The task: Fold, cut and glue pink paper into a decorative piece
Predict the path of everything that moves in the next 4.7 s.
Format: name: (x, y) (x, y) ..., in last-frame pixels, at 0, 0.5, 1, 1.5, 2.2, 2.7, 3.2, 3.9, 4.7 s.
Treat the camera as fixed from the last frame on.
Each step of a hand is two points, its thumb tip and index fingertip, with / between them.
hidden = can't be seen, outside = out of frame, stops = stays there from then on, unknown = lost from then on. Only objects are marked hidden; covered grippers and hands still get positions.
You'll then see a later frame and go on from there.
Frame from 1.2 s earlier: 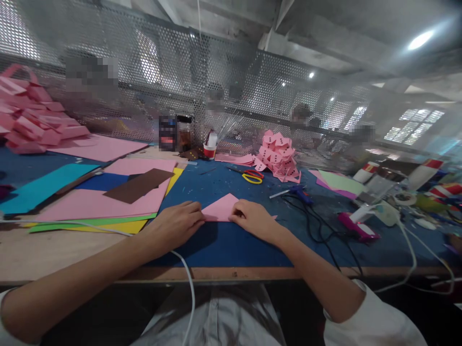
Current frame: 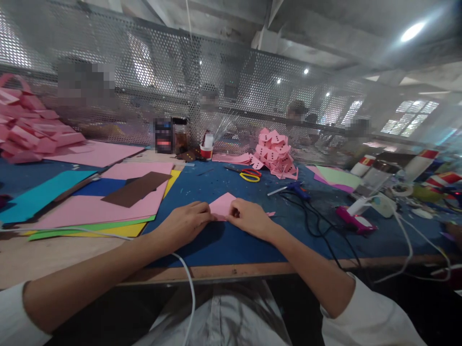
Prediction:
left hand: (209, 218)/(215, 221) (211, 222)/(219, 221) (213, 224)/(216, 225) (213, 224)/(216, 226) (212, 225)/(221, 222) (212, 224)/(221, 222) (212, 224)/(220, 222) (212, 223)/(214, 227) (199, 226)/(205, 226)
right hand: (230, 216)/(232, 217) (229, 216)/(232, 217) (233, 218)/(233, 218) (237, 218)/(237, 218) (246, 217)/(245, 218) (258, 218)/(255, 218) (265, 217)/(262, 217) (240, 213)/(236, 214) (229, 219)/(227, 219)

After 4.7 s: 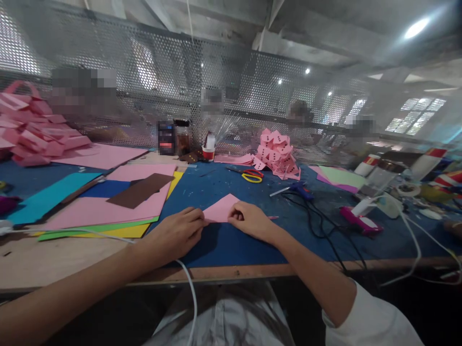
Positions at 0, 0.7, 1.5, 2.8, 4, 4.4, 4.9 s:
left hand: (202, 227)/(208, 227) (188, 225)/(192, 229) (211, 218)/(211, 221) (213, 216)/(211, 218) (207, 217)/(218, 223) stops
right hand: (232, 220)/(230, 220) (232, 220)/(230, 221) (229, 219)/(229, 219) (227, 219)/(234, 219) (231, 219)/(236, 218) (239, 220)/(243, 220) (248, 219)/(250, 220)

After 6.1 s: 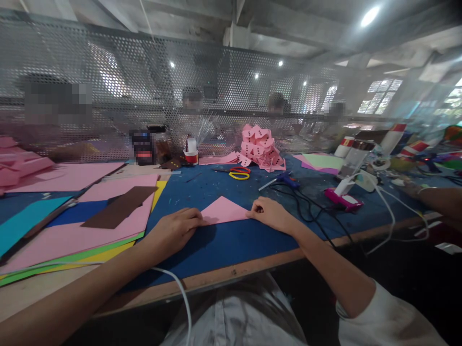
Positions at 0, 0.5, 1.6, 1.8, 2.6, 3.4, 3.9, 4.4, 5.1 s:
left hand: (196, 224)/(210, 224) (199, 224)/(211, 224) (214, 235)/(218, 226) (220, 235)/(227, 222) (226, 233)/(233, 222) (226, 233)/(232, 222) (226, 232)/(234, 220) (226, 234)/(231, 223) (222, 236)/(230, 222)
right hand: (247, 213)/(254, 216) (249, 213)/(257, 215) (251, 214)/(257, 215) (252, 214)/(257, 214) (252, 214)/(257, 214) (260, 207)/(255, 209) (264, 213)/(256, 212) (236, 214)/(237, 212) (251, 214)/(245, 206)

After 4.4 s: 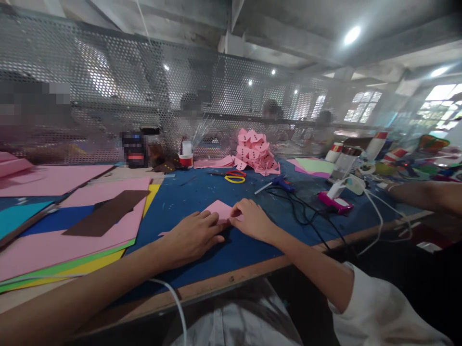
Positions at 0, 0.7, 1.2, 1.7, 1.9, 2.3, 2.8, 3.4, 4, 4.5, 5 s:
pink triangular folded paper: (220, 210) (221, 214) (219, 215) (214, 216) (215, 217) (214, 217) (213, 217) (214, 216) stops
left hand: (223, 239)/(228, 227) (219, 241)/(226, 227) (212, 243)/(217, 234) (206, 241)/(210, 235) (194, 240)/(200, 233) (178, 242)/(183, 235) (178, 230)/(181, 230) (200, 227)/(203, 230) stops
right hand: (232, 219)/(233, 216) (248, 218)/(242, 210) (242, 215)/(231, 214) (233, 225)/(221, 228) (234, 225)/(220, 229) (234, 224)/(219, 229) (227, 226)/(221, 228) (222, 226)/(221, 225) (223, 224)/(223, 225) (227, 221)/(229, 221) (235, 218)/(234, 219)

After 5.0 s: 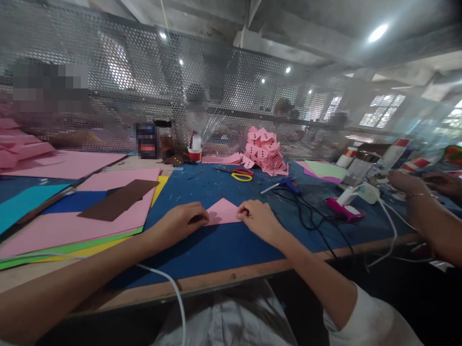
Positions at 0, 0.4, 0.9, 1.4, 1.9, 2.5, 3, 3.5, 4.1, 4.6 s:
left hand: (207, 220)/(208, 223) (207, 219)/(207, 223) (207, 220)/(210, 223) (205, 220)/(212, 226) (203, 220)/(212, 225) (198, 221)/(212, 226) (185, 223)/(212, 227) (179, 225)/(208, 228) (198, 225)/(207, 230) (212, 224)/(219, 226)
right hand: (240, 216)/(239, 217) (244, 215)/(243, 215) (249, 216)/(243, 215) (253, 215)/(243, 215) (258, 218)/(243, 215) (258, 218)/(243, 215) (258, 219)/(244, 216) (258, 220)/(243, 216) (258, 219)/(244, 216) (257, 216)/(243, 214)

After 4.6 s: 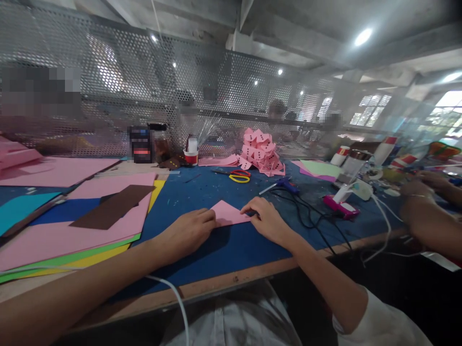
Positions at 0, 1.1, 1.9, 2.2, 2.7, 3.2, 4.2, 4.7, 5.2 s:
left hand: (212, 227)/(219, 229) (212, 226)/(216, 228) (212, 220)/(211, 222) (211, 220)/(216, 223) (209, 223)/(222, 227) (207, 224)/(221, 226) (207, 223)/(225, 225) (202, 226)/(220, 228) (188, 234)/(208, 232)
right hand: (257, 217)/(242, 215) (231, 223)/(231, 224) (234, 219)/(239, 219) (238, 219)/(240, 217) (229, 219)/(234, 216) (236, 218)/(237, 215) (248, 215)/(237, 213) (246, 222)/(230, 223) (247, 221)/(231, 223)

